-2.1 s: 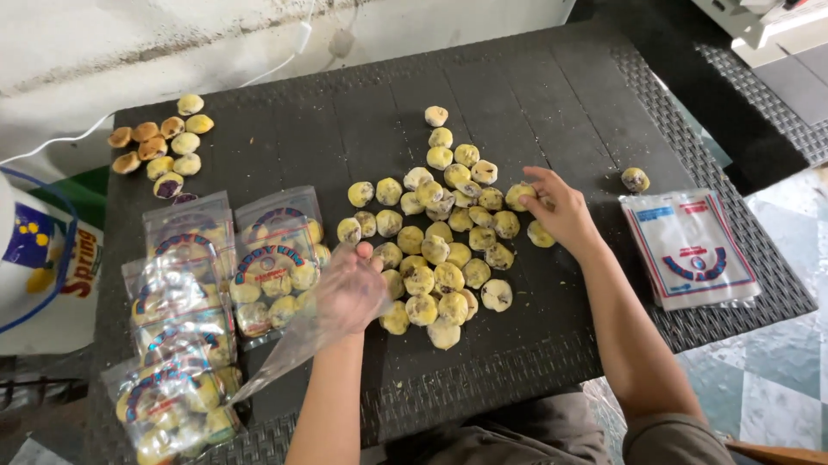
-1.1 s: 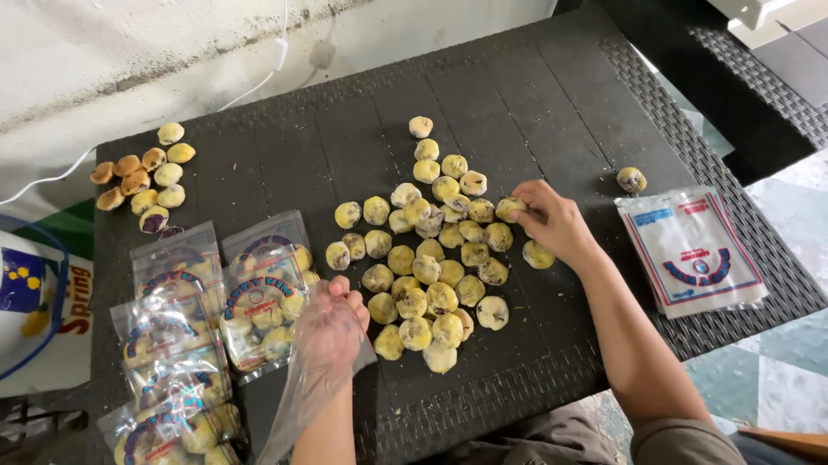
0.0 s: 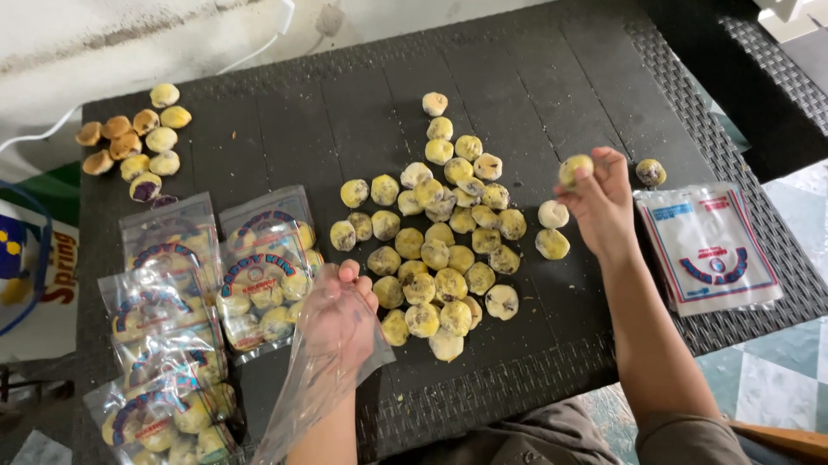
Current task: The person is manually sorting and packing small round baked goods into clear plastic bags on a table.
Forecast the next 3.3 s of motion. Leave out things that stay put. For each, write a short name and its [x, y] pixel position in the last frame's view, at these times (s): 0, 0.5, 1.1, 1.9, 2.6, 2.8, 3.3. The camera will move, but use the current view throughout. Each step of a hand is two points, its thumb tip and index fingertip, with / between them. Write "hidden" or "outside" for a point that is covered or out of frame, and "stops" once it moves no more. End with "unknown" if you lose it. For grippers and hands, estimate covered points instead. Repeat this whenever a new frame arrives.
clear printed plastic bag: [323, 359] [343, 366] [346, 361] [361, 356] [372, 360] [373, 359] [379, 361]
round yellow pastry: [576, 171] [537, 176] [537, 168] [537, 158] [550, 148] [570, 145] [577, 194]
left hand: [339, 288]/[327, 297] [349, 284]/[341, 295] [353, 288]/[348, 291] [362, 286]/[358, 285] [368, 287]/[364, 290] [368, 287]/[365, 288] [375, 294]/[371, 295]
right hand: [584, 171]/[595, 155] [536, 173]/[531, 158] [521, 178]/[518, 168] [534, 168]/[544, 157] [544, 159]/[553, 138] [565, 145]/[575, 124] [575, 196]/[575, 179]

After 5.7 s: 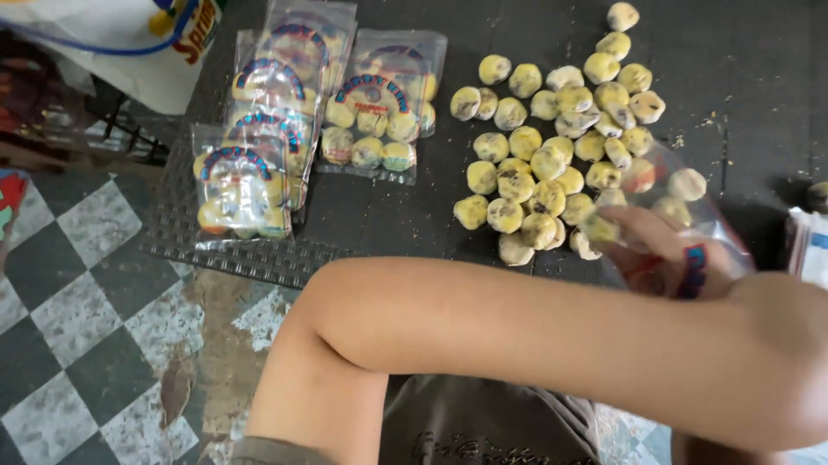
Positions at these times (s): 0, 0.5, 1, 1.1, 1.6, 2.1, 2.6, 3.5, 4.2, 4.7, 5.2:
clear printed plastic bag: [673, 226] [711, 211] [637, 204] [635, 197] [640, 201] [636, 216] [638, 214] [643, 223] [615, 74] [606, 70] [597, 69]
round yellow pastry: hidden [630, 198] [573, 175] [568, 170] [570, 174] [573, 199] [573, 195] [572, 197] [534, 110] [527, 110] [519, 110]
round yellow pastry: [516, 249] [516, 249] [516, 249] [516, 249] [516, 249] [516, 249] [516, 249] [516, 249] [517, 244] [550, 254] [639, 238]
left hand: [807, 401]/[774, 383] [593, 219]/[621, 209] [587, 196]/[582, 193] [583, 187]/[581, 184] [576, 193]/[588, 179] [574, 211]/[586, 198] [571, 207]/[580, 194] [582, 214]/[604, 195] [538, 103]/[551, 92] [534, 95]/[546, 84] [525, 102]/[544, 89]

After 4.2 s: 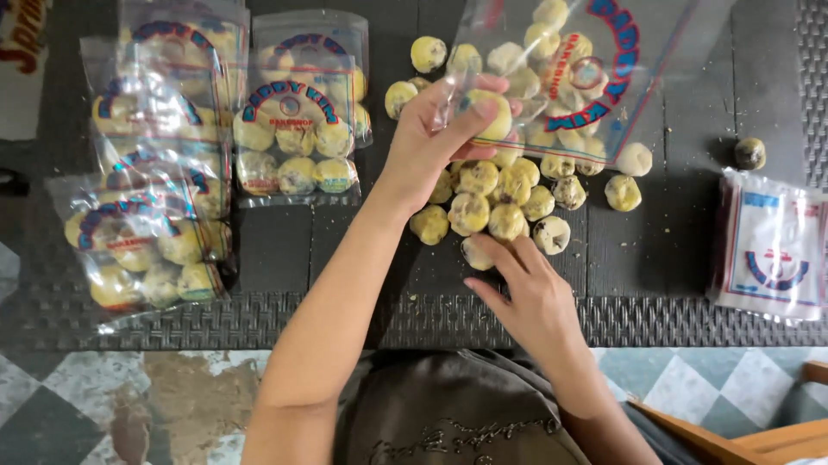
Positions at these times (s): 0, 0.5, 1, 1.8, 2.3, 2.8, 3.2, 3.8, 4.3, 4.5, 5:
clear printed plastic bag: [576, 71] [565, 65] [556, 67] [550, 120] [593, 180] [592, 202] [585, 211] [535, 120] [532, 111] [530, 101] [538, 123]
round yellow pastry: [486, 116] [478, 115] [469, 116] [486, 146] [510, 186] [517, 197] [499, 186] [468, 169] [466, 161] [464, 153] [473, 166]
round yellow pastry: [480, 252] [515, 255] [603, 230] [716, 188] [623, 192] [573, 185] [540, 184] [470, 120] [459, 111] [454, 101] [473, 119]
left hand: [492, 111]/[503, 92] [486, 101]/[494, 80] [476, 110]/[493, 87] [503, 150]/[514, 136] [521, 198]/[541, 165] [548, 216]/[540, 207] [552, 206]/[542, 200] [506, 128]/[507, 93] [492, 116]/[496, 80] [486, 110]/[490, 76] [505, 128]/[512, 97]
right hand: [472, 279]/[476, 243] [534, 256]/[528, 237] [599, 241]/[607, 213] [697, 203]/[750, 180] [627, 216]/[678, 173] [568, 208]/[610, 169] [576, 207]/[592, 180] [491, 242]/[506, 208] [514, 224]/[523, 190] [553, 204]/[578, 178] [545, 249]/[565, 221]

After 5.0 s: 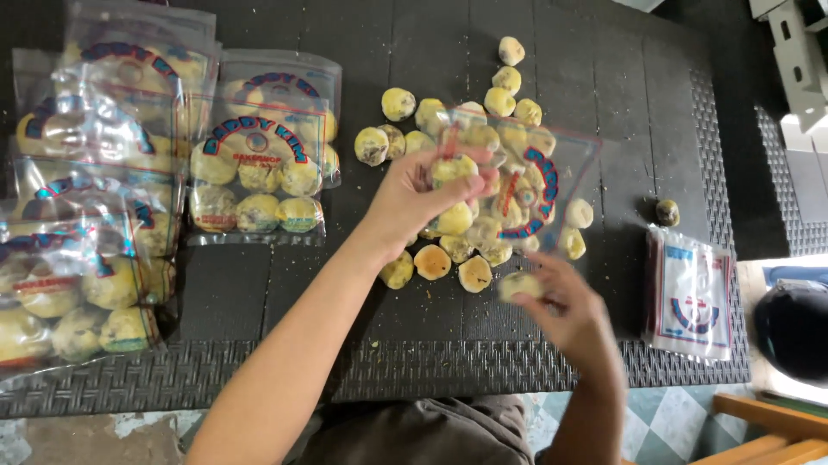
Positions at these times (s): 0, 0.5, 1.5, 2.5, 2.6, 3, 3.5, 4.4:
clear printed plastic bag: [517, 181] [541, 232] [450, 119] [487, 146] [499, 157] [535, 239] [537, 235] [524, 246]
round yellow pastry: [454, 217] [472, 253] [405, 179] [428, 198] [433, 203] [466, 256] [474, 252] [469, 266]
round yellow pastry: [454, 172] [486, 212] [395, 137] [424, 160] [432, 166] [477, 219] [484, 217] [482, 229]
round yellow pastry with browned base: [432, 262] [432, 262] [432, 262] [565, 222] [603, 223] [549, 235] [522, 198] [499, 196]
pale pastry with dark spot: [520, 287] [551, 243] [541, 281] [520, 287] stops
left hand: [488, 184]/[492, 155] [509, 229]/[514, 204] [400, 117]/[412, 117] [432, 125]/[445, 129] [441, 134]/[449, 137] [515, 209]/[513, 203] [518, 216]/[512, 214] [524, 209]/[509, 219]
right hand: [512, 296]/[530, 270] [574, 272]/[571, 242] [556, 283]/[553, 269] [563, 234]/[579, 216] [609, 242]/[631, 221] [546, 246]/[567, 221] [520, 240]/[546, 234] [492, 268]/[512, 229]

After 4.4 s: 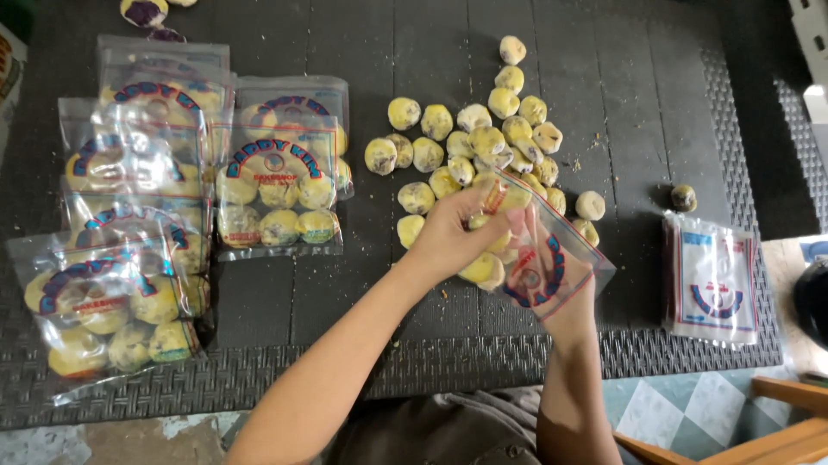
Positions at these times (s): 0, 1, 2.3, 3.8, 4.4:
clear printed plastic bag: [533, 245] [410, 131] [446, 120] [526, 217] [519, 219]
round yellow pastry: [480, 269] [385, 198] [418, 184] [457, 254] [448, 256]
round yellow pastry: [490, 232] [369, 151] [397, 142] [467, 209] [456, 209]
round yellow pastry with browned base: [507, 198] [338, 102] [371, 96] [475, 165] [466, 167]
round yellow pastry: hidden hidden [523, 211] [499, 262] [490, 264]
left hand: [529, 212]/[516, 221] [334, 104]/[376, 131] [369, 108]/[407, 104] [487, 237]/[501, 201] [491, 239]/[495, 221]
right hand: [504, 268]/[522, 228] [438, 226]/[444, 190] [525, 238]/[522, 207] [532, 243]/[520, 206] [544, 223]/[518, 197]

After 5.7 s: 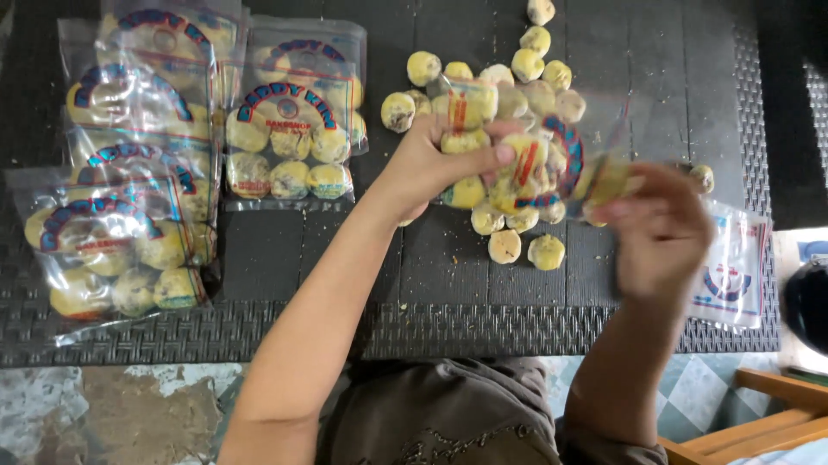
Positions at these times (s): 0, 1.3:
clear printed plastic bag: [533, 149] [545, 199]
round yellow pastry: [464, 191] [479, 225]
round yellow pastry: [466, 145] [486, 183]
round yellow pastry with browned base: [468, 103] [487, 146]
round yellow pastry: [605, 182] [541, 163]
round yellow pastry: [510, 194] [540, 243]
round yellow pastry: [524, 158] [542, 204]
left hand: [508, 158]/[519, 133] [537, 205]/[544, 165]
right hand: [621, 194]/[641, 172] [575, 196]/[567, 175]

